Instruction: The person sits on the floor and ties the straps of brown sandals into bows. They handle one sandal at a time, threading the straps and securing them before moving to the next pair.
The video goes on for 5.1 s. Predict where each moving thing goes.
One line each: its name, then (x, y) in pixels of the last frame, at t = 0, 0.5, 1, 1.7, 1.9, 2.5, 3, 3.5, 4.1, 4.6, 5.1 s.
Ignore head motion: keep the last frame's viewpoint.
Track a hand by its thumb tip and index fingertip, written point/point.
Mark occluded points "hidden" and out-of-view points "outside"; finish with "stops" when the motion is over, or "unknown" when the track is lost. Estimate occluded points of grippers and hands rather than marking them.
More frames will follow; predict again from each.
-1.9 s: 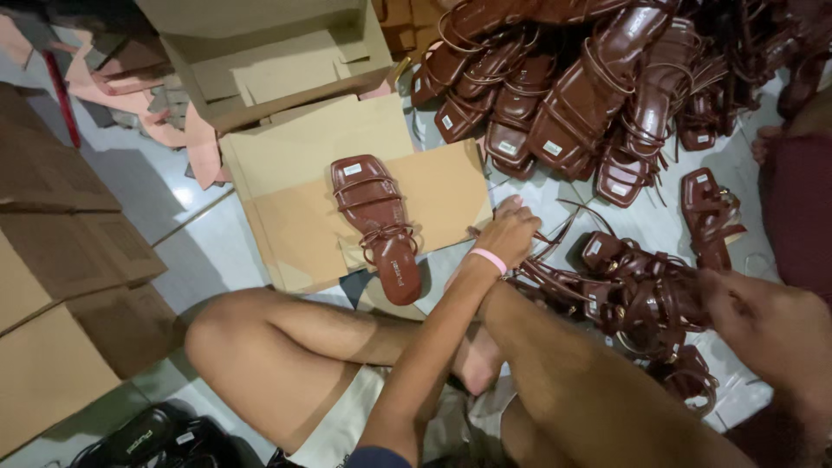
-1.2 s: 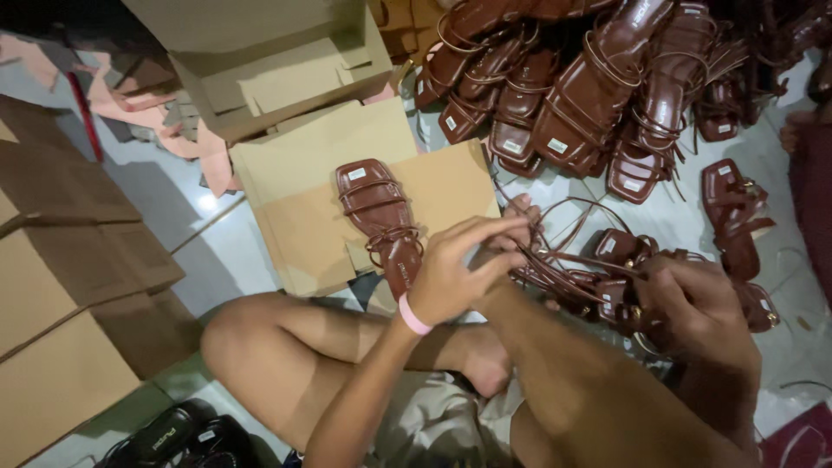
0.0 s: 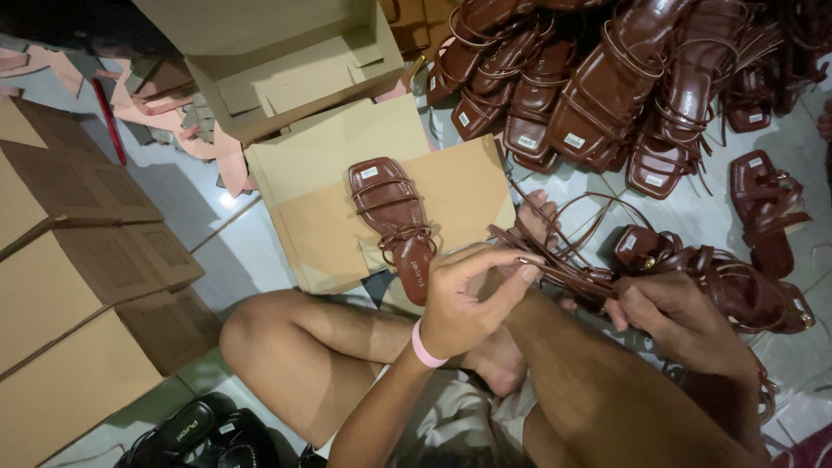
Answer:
thin brown strap: (572, 278) (563, 275) (493, 206) (483, 152) (472, 156) (503, 189) (466, 228) (462, 212) (472, 157) (367, 103) (359, 118)
left hand: (531, 273)/(531, 256) (514, 258)/(513, 246) (386, 208)/(379, 178) (450, 255)/(461, 245) (458, 261)/(468, 253) (457, 253)/(451, 246) (391, 224)/(387, 208) (365, 206)/(336, 176) (379, 210)/(371, 192) (374, 213)/(375, 204) (386, 218)/(400, 199)
right hand: (624, 290)/(624, 327) (602, 293)/(598, 317) (541, 247)/(530, 247) (481, 215)/(468, 215) (476, 223)/(463, 224) (540, 193)/(495, 202) (530, 245)/(500, 233) (501, 249)/(490, 239) (474, 190)/(470, 186) (383, 154)/(386, 146) (385, 174)/(386, 173)

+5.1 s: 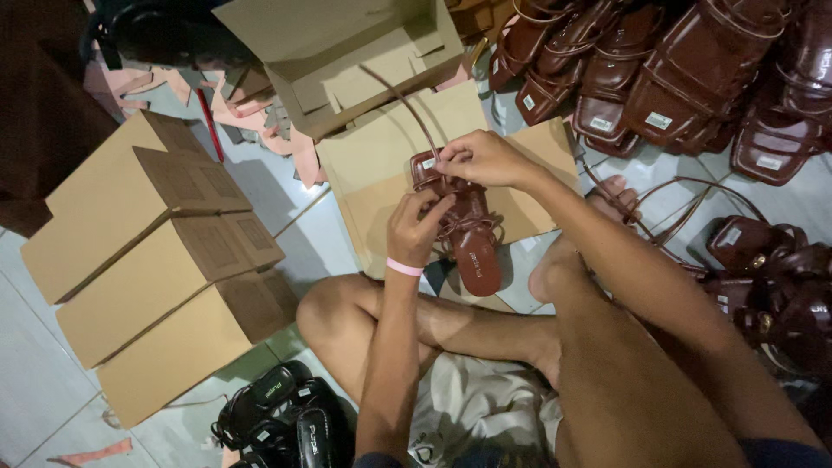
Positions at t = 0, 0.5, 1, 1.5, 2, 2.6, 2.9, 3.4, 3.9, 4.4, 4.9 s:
thin brown strap: (416, 114) (449, 175) (480, 216) (481, 205) (484, 211) (465, 205) (470, 192) (464, 217) (457, 211) (453, 202) (459, 202)
brown strappy sandal: (460, 221) (460, 221) (460, 221) (460, 221) (460, 221) (460, 221) (460, 221) (462, 248) (471, 245) (480, 243) (488, 244)
left hand: (439, 213)/(452, 194) (445, 204)/(447, 195) (447, 200)/(447, 193) (450, 215)/(453, 204) (449, 200)/(450, 192) (444, 197)/(446, 189) (457, 202)/(456, 192) (463, 203)/(461, 196) (464, 200)/(463, 193) (455, 198)/(459, 195) (452, 198)/(454, 191)
right hand: (440, 169)/(442, 168) (456, 159)/(446, 177) (477, 213)/(469, 197) (482, 200)/(476, 201) (499, 223)/(490, 218) (466, 240)/(464, 225) (468, 225)/(465, 216) (455, 246)/(439, 238) (460, 233)/(450, 229) (459, 234)/(452, 225) (472, 221)/(469, 217)

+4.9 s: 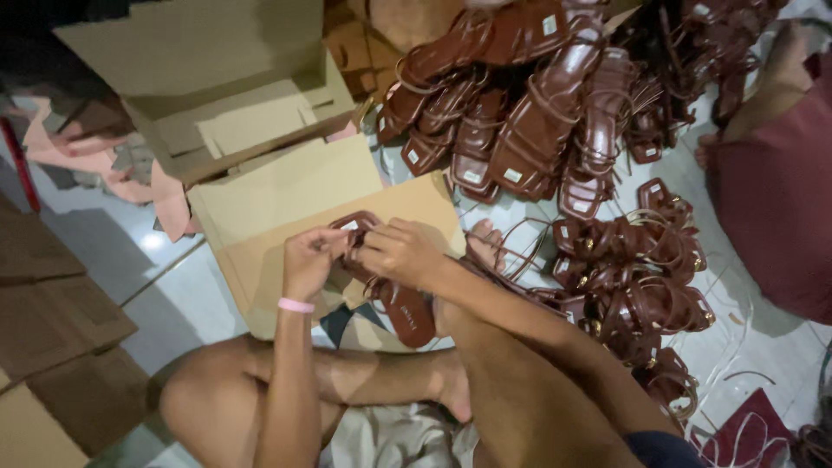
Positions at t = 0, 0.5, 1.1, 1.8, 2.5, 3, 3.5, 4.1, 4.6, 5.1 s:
thin brown strap: (354, 242) (359, 241) (384, 253) (385, 243) (388, 252) (400, 256) (400, 262) (400, 256) (402, 252) (400, 243)
left hand: (344, 239)/(345, 232) (351, 247)/(353, 241) (337, 252)/(340, 245) (344, 250)/(346, 244) (356, 244)/(357, 240) (377, 258)/(369, 230) (380, 262)/(375, 242) (370, 250)/(369, 234) stops
right hand: (369, 258)/(367, 254) (373, 247)/(371, 232) (421, 249)/(431, 250) (405, 251)/(406, 248) (413, 255)/(403, 253) (422, 249)/(410, 253) (417, 259)/(403, 263) (419, 258)/(409, 260) (414, 255)/(403, 247) (412, 231)/(399, 230)

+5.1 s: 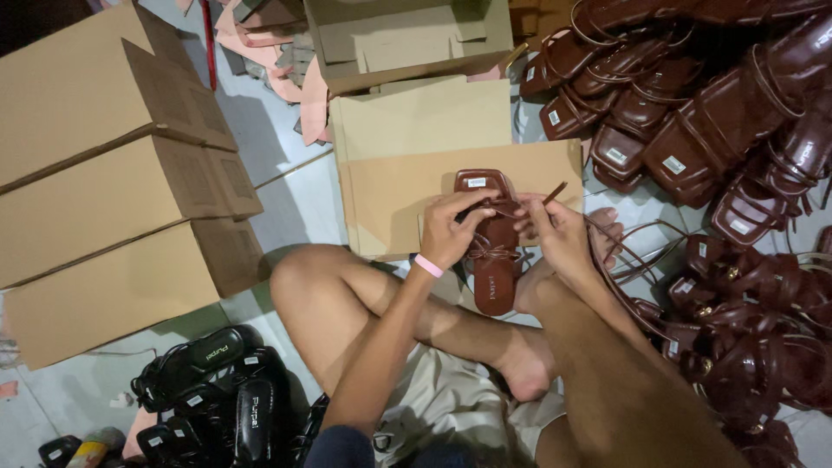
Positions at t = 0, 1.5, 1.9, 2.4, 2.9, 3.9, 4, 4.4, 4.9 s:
thin brown strap: (517, 212) (500, 207) (497, 203) (498, 201) (488, 202) (476, 211) (480, 213) stops
left hand: (491, 212)/(492, 193) (491, 214)/(492, 195) (495, 214)/(495, 192) (495, 216)/(490, 188) (490, 215)/(492, 184) (451, 230)/(457, 215) (460, 241)/(475, 217) (480, 239)/(491, 225) (475, 225)/(477, 217)
right hand: (533, 203)/(517, 198) (510, 212)/(511, 202) (504, 209)/(506, 200) (513, 206)/(516, 198) (506, 210)/(504, 191) (491, 220)/(494, 195) stops

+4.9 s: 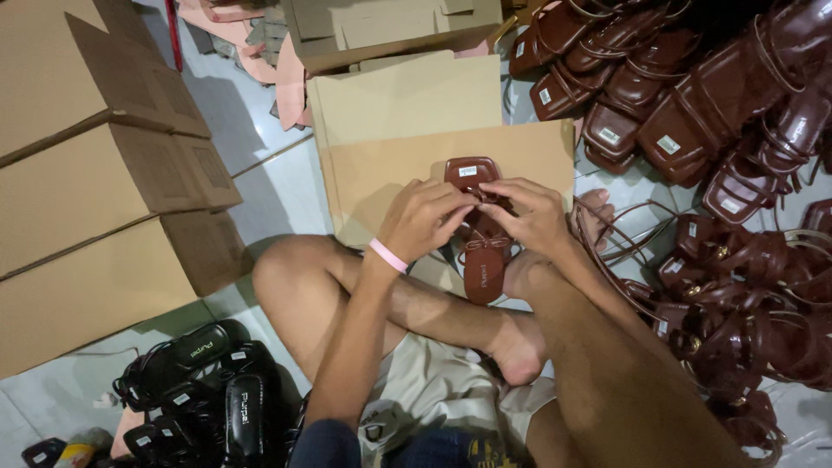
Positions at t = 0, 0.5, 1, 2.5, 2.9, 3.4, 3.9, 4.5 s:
thin brown strap: (477, 196) (479, 196) (479, 190) (501, 191) (489, 197) (499, 193) (494, 190) (486, 192)
brown strappy sandal: (478, 231) (480, 232) (479, 232) (492, 238) (492, 250) (502, 248) (497, 246) (482, 239)
left hand: (466, 211)/(468, 202) (471, 208)/(472, 201) (466, 199)/(468, 192) (475, 218)/(505, 192) (470, 213)/(492, 203) (491, 212)/(504, 198) (486, 214)/(498, 191) (479, 213)/(481, 179)
right hand: (485, 208)/(486, 183) (487, 210)/(485, 184) (491, 200)/(488, 177) (493, 211)/(511, 163) (496, 215)/(492, 200) (509, 202)/(504, 191) (501, 195)/(498, 186) (498, 191)/(495, 181)

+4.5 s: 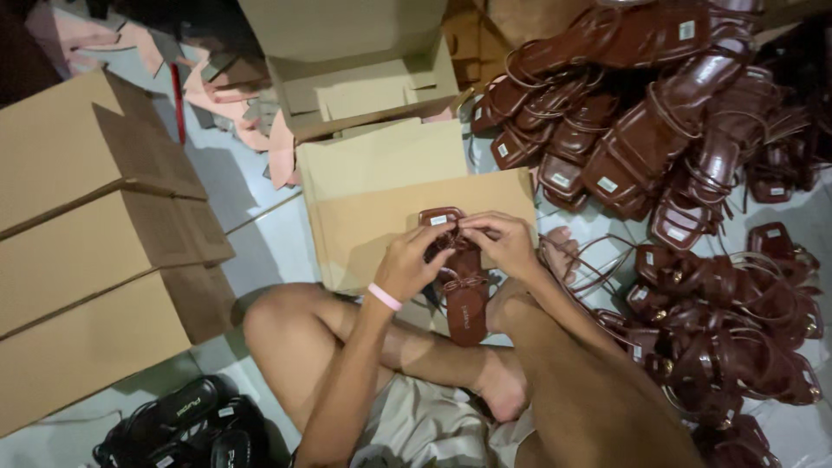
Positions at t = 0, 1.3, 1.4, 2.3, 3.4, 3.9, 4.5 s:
left hand: (450, 252)/(449, 222) (441, 232)/(438, 235) (441, 232)/(436, 235) (441, 236)/(437, 228) (443, 239)/(442, 225) (451, 246)/(446, 229) (450, 243)/(448, 225)
right hand: (468, 233)/(464, 225) (452, 248)/(456, 237) (450, 251)/(457, 239) (446, 252)/(449, 234) (466, 238)/(455, 228) (462, 241)/(457, 235) (474, 248)/(458, 236)

